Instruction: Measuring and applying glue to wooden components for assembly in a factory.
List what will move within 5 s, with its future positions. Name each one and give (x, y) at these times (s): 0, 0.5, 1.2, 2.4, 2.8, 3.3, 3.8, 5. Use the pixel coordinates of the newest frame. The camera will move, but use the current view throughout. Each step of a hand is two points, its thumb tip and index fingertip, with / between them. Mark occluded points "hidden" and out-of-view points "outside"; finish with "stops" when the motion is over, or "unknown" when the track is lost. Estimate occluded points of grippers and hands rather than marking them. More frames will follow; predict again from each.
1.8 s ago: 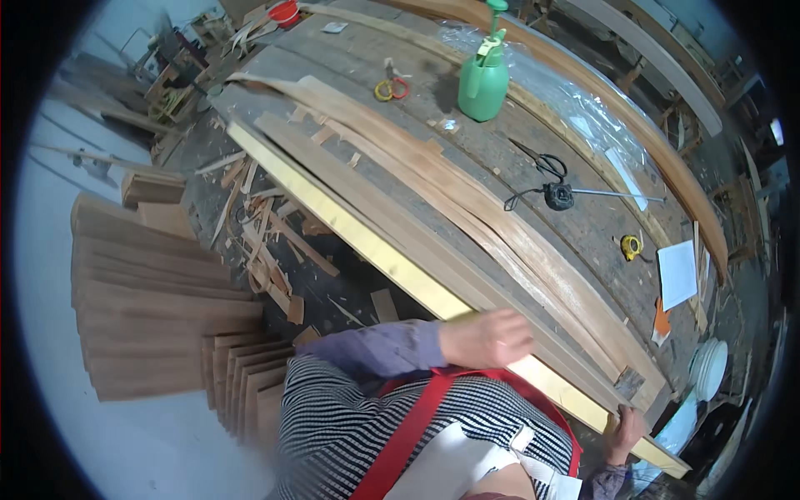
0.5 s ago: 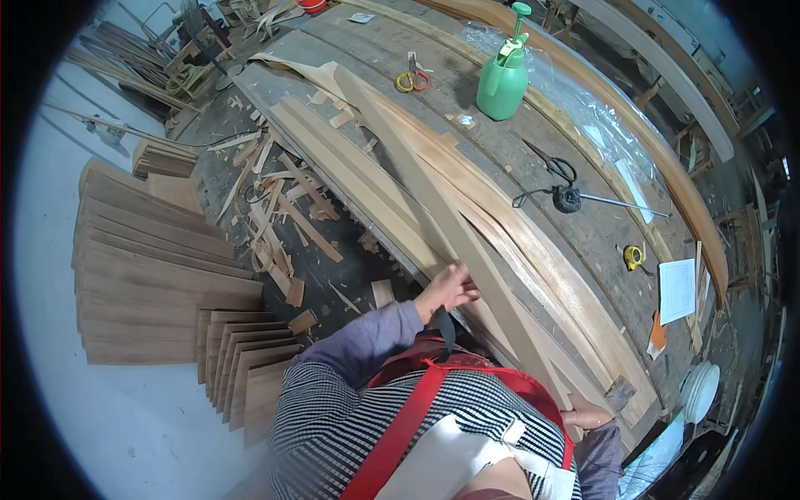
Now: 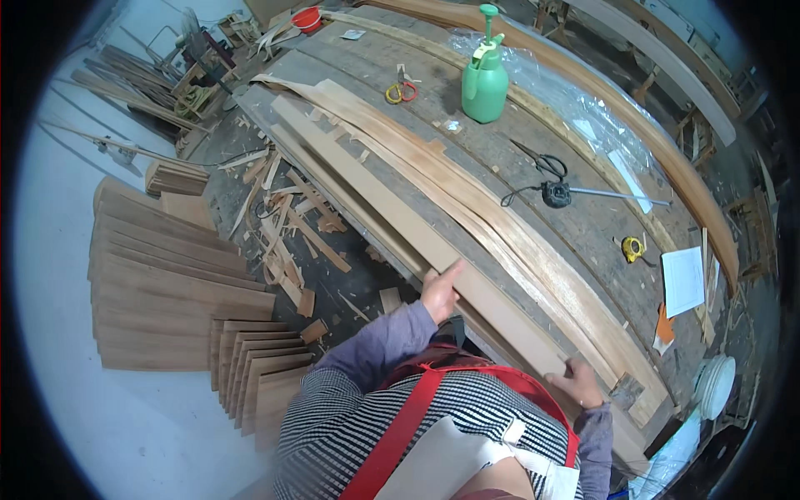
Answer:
long wooden strip with yellow face: (460, 278) (490, 296) (514, 316) hidden hidden hidden hidden hidden
bundle of long wooden strips: (406, 259) (406, 259) (406, 259) (538, 339) (544, 348) (564, 326) (558, 323) (587, 356)
long wooden strip with yellow face: hidden hidden hidden hidden hidden (502, 341) (502, 341) (512, 355)
left hand: (458, 261)/(463, 260) (457, 288)/(463, 263) (463, 289)/(473, 269) (480, 293)/(467, 279) (467, 333)/(463, 302) (484, 307)/(488, 284) (480, 302)/(494, 277) (446, 322)/(468, 299)
right hand: (547, 389)/(557, 376) (538, 362)/(555, 343) (543, 364)/(560, 347) (550, 384)/(562, 372) (541, 392)/(559, 371) (549, 365)/(565, 356) (542, 365)/(563, 346) (519, 379)/(538, 363)

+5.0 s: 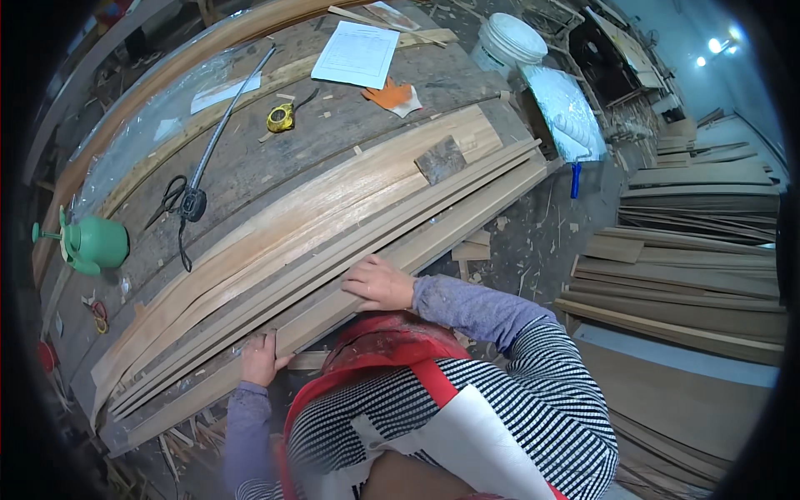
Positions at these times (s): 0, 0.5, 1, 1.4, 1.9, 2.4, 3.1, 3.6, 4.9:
bundle of long wooden strips: (322, 264) (322, 264) (322, 264) (322, 264) (322, 254) (321, 272) (499, 171) stops
long wooden strip with yellow face: (335, 306) (333, 313) (329, 309) (331, 306) (330, 298) (338, 286) hidden hidden hidden
square metal scraper plate: (440, 160) (440, 160) (440, 160) (440, 160) (440, 160) (440, 160) (436, 164) (361, 99) (322, 114)
left hand: (291, 359)/(272, 332) (281, 353)/(267, 345) (266, 338)/(256, 342) (281, 330)/(265, 328) (284, 296)/(262, 278) (287, 304)/(263, 291) (305, 325)/(283, 296) (301, 328)/(266, 287) (205, 379)/(185, 351)
right hand: (362, 308)/(348, 285) (365, 300)/(370, 286) (365, 299)/(361, 288) (371, 296)/(359, 289) (360, 290)/(357, 283) (353, 287)/(344, 267) (432, 163)/(418, 156) (371, 90)/(379, 92) (342, 294)/(321, 267)

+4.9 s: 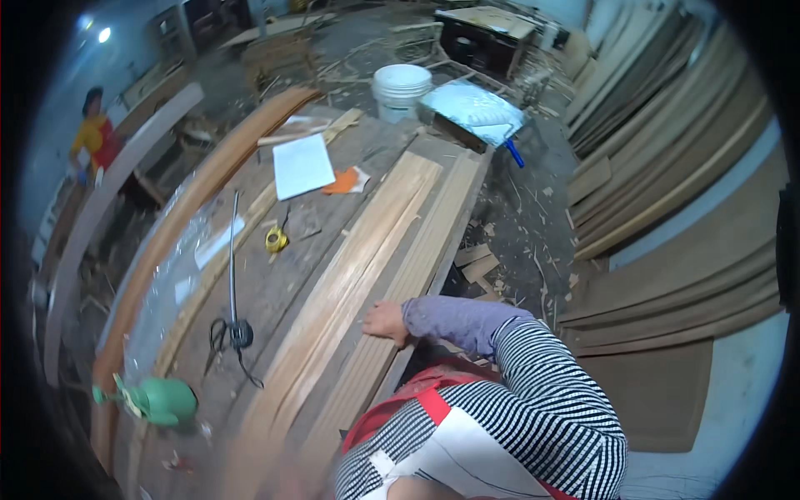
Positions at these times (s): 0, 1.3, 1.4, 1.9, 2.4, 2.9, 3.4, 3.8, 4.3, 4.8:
glue roller with blue handle: (502, 135) (502, 135) (502, 135) (498, 130) (485, 107) (492, 104) (486, 122) (521, 143) (461, 156) (360, 286)
left hand: (318, 481)/(288, 464) (399, 300)/(378, 284) (402, 291)/(379, 276) (444, 225)/(419, 212) (453, 226)/(425, 212) (452, 234)/(418, 213) (463, 219)/(425, 204) (458, 218)/(424, 202) (460, 259)/(434, 255) (512, 383)/(501, 402)
right hand: (396, 341)/(368, 330) (450, 171)/(450, 173) (451, 168)/(451, 170) (507, 154)/(510, 160) (482, 121)/(486, 127) (496, 118)/(498, 127) (492, 141)/(495, 139) (541, 159)/(541, 155) (495, 140)/(488, 133) (401, 244)/(389, 237)

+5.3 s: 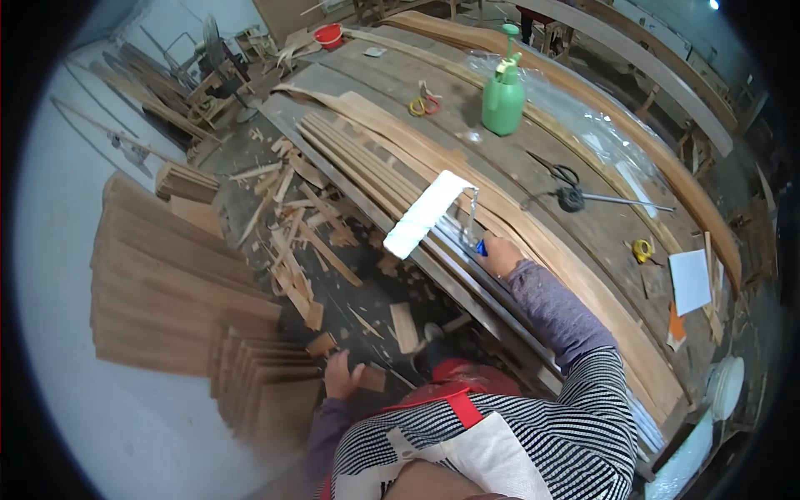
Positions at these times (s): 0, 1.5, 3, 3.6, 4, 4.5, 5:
glue roller with blue handle: (440, 219) (426, 225) (493, 330) (557, 386) (567, 425) (662, 485) (674, 465)
black tape measure: (570, 199) (570, 199) (570, 199) (571, 198) (506, 172) (579, 271) (616, 325)
left hand: (363, 369)/(348, 354) (322, 164)/(322, 144) (504, 172)/(515, 159) (571, 215)/(580, 198) (513, 148)/(521, 168) (580, 240)/(584, 259) (616, 298)/(616, 307)
right hand: (480, 256)/(488, 246) (445, 270)/(460, 267) (472, 383)/(489, 396) (494, 387)/(500, 404) (515, 396)/(513, 407) (648, 471)/(643, 476) (677, 432)/(679, 434)

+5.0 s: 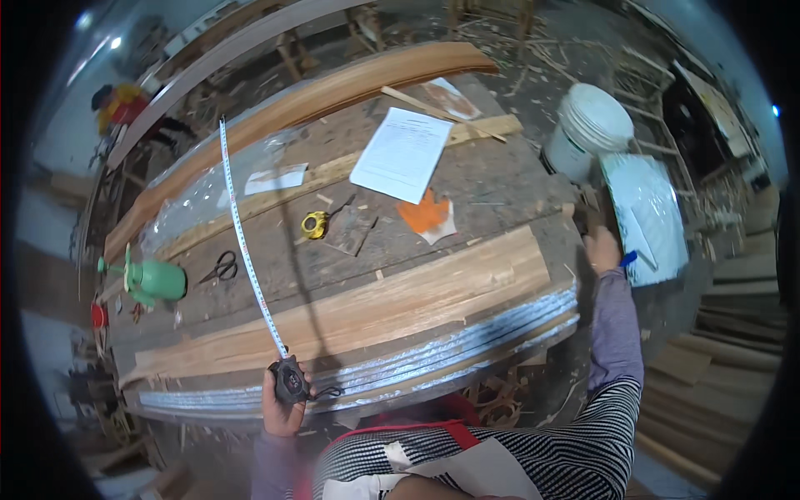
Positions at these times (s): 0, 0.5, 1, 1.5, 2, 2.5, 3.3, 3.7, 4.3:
black tape measure: (290, 381) (295, 464) (313, 496) outside outside (222, 496) (194, 477) (175, 449) (148, 423)
yellow tape measure: (315, 225) (315, 225) (294, 211) (161, 406) (228, 495) (154, 394) (160, 423) (167, 435) hidden
black scissors: (221, 269) (221, 269) (221, 269) (221, 269) (221, 269) (221, 269) (221, 269) (221, 269) (245, 260)
orange and white work glove: (428, 217) (408, 194) (424, 192) stops
left hand: (262, 370)/(287, 357) (281, 467)/(281, 446) (312, 499)/(307, 479) outside outside/(255, 495) outside/(225, 485) (200, 486)/(197, 466) (180, 457)/(180, 439) (145, 411)/(155, 413)
right hand: (586, 241)/(592, 236) (414, 180)/(413, 173) (288, 222)/(294, 206) (158, 393)/(164, 383) (226, 495)/(224, 488) (152, 389)/(157, 386) (162, 428)/(164, 424) (165, 438)/(169, 435) (250, 261)/(252, 250)

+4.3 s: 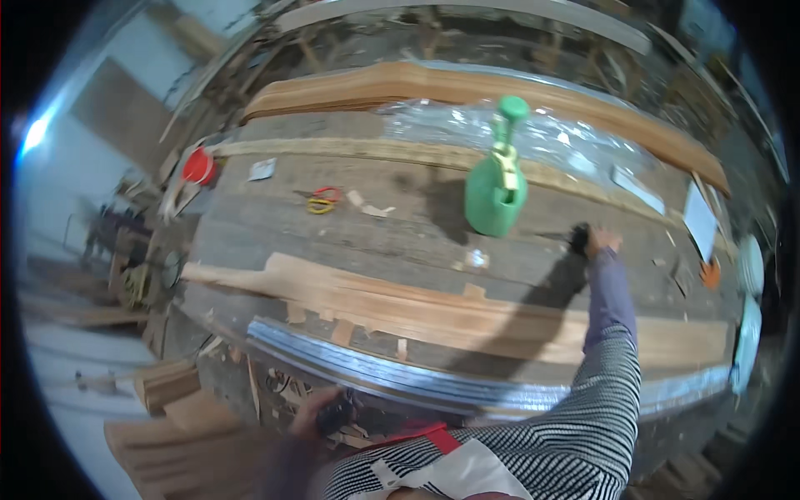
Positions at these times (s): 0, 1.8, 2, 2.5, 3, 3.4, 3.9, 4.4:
black tape measure: (334, 414) (296, 265) (258, 379) (273, 497) (265, 485) (333, 428) (361, 400) (360, 395)
yellow tape measure: hidden (440, 441) (409, 431) (333, 443) (291, 445) (345, 411) (391, 323) (417, 258)
black scissors: (578, 237) (439, 396) (399, 392) (295, 432) (276, 430) (335, 396) (383, 310) (408, 246)
red and yellow scissors: (321, 200) (320, 243) (262, 327) (256, 457) (253, 454) (327, 407) (383, 305) (403, 243)
left hand: (330, 388)/(349, 393) (297, 257)/(296, 254) (262, 361)/(260, 360) (273, 488)/(272, 482) (265, 476)/(264, 472) (332, 419)/(329, 413) (358, 392)/(357, 381) (355, 385)/(359, 377)
right hand: (591, 245)/(591, 234) (426, 436)/(418, 428) (397, 423)/(395, 419) (303, 451)/(304, 446) (280, 443)/(283, 441) (336, 403)/(338, 404) (384, 311)/(384, 307) (406, 244)/(408, 241)

